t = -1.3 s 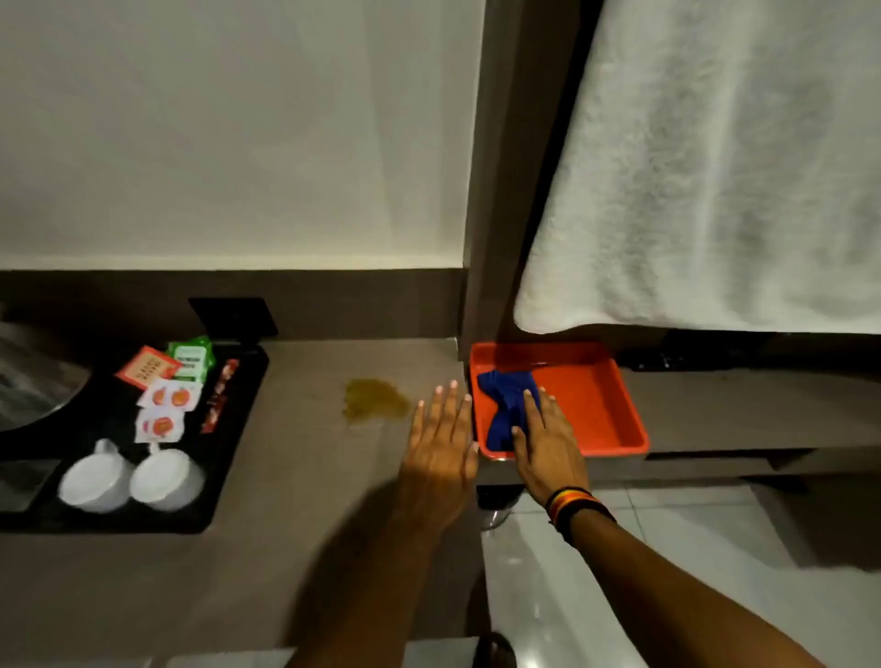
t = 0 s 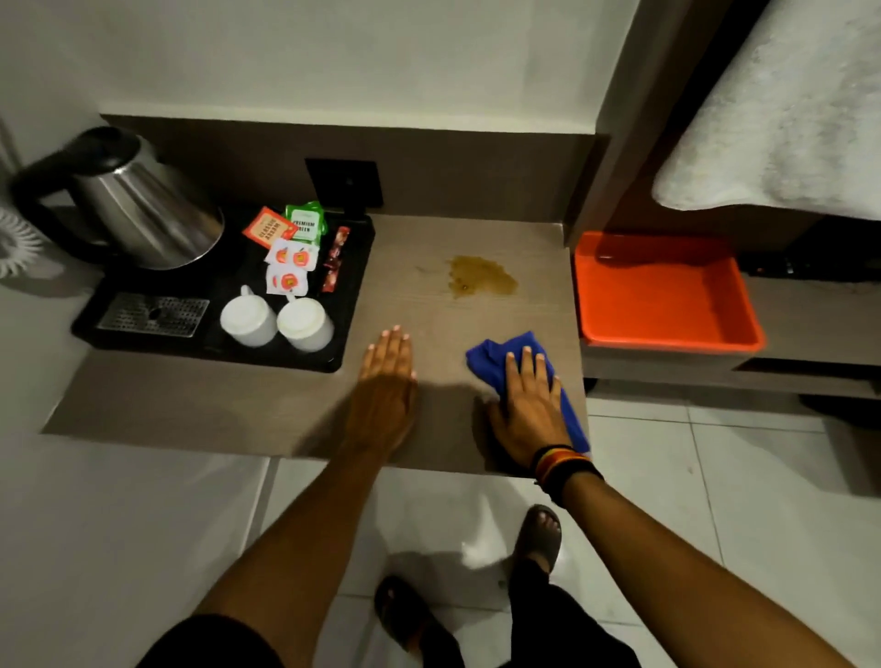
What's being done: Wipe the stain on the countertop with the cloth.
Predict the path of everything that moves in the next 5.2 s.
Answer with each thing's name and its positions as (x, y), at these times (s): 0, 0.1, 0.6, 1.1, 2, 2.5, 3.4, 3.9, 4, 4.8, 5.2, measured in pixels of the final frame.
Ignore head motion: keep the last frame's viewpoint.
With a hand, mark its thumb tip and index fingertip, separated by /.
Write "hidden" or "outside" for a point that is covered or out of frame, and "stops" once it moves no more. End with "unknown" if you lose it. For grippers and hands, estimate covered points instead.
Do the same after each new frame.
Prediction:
blue cloth: (523, 386) (519, 395) (520, 413) (520, 395) (495, 298) (481, 323) (449, 327) (452, 342) (458, 389) (428, 291) (419, 277)
left hand: (409, 375)/(403, 338) (392, 383)/(383, 345) (380, 380)/(370, 345) (380, 379)/(372, 347) (401, 352)/(393, 319) (389, 349)/(372, 321) (382, 367)/(369, 329) (381, 370)/(370, 329) (381, 371)/(370, 329) (387, 351)/(377, 320) (384, 353)/(375, 316)
right hand: (495, 395)/(514, 352) (491, 380)/(499, 342) (494, 402)/(486, 370) (493, 383)/(485, 353) (482, 276)/(487, 255) (458, 315)/(454, 291) (427, 321)/(412, 295) (431, 338)/(416, 312) (437, 391)/(413, 360) (413, 288)/(393, 261) (402, 271)/(386, 248)

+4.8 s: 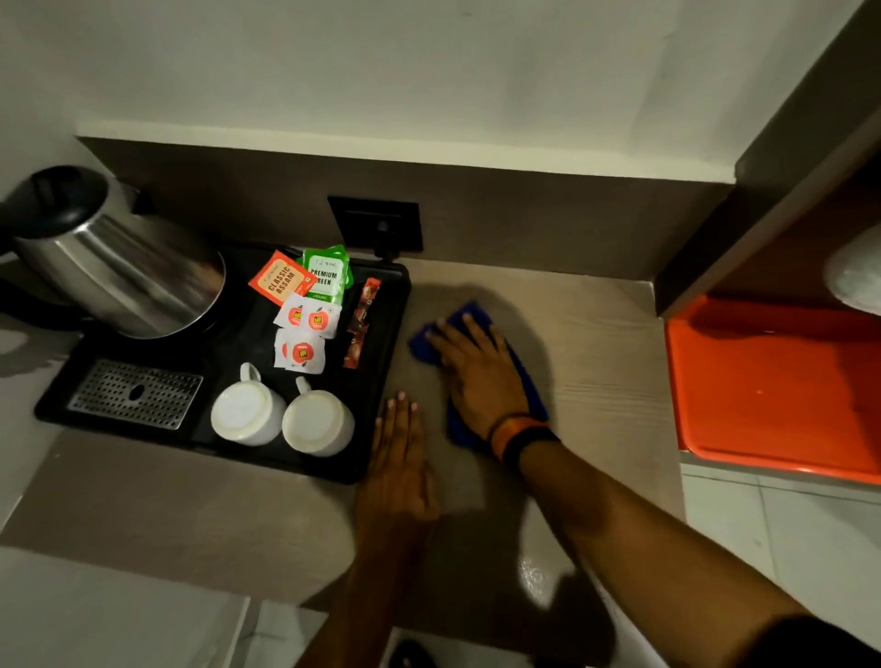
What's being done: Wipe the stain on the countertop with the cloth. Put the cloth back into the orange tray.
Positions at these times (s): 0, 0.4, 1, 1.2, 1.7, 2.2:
blue cloth: (476, 372) (465, 349) (522, 560) (556, 482) (599, 642) (726, 371)
left hand: (422, 462)/(411, 412) (418, 462)/(408, 407) (407, 486)/(402, 432) (406, 496)/(399, 442) (413, 505)/(420, 451) (693, 416)/(677, 363)
right hand: (457, 367)/(433, 330) (444, 341)/(425, 309) (490, 549)/(460, 510) (527, 460)/(511, 423) (576, 636)/(538, 583) (731, 368)/(724, 332)

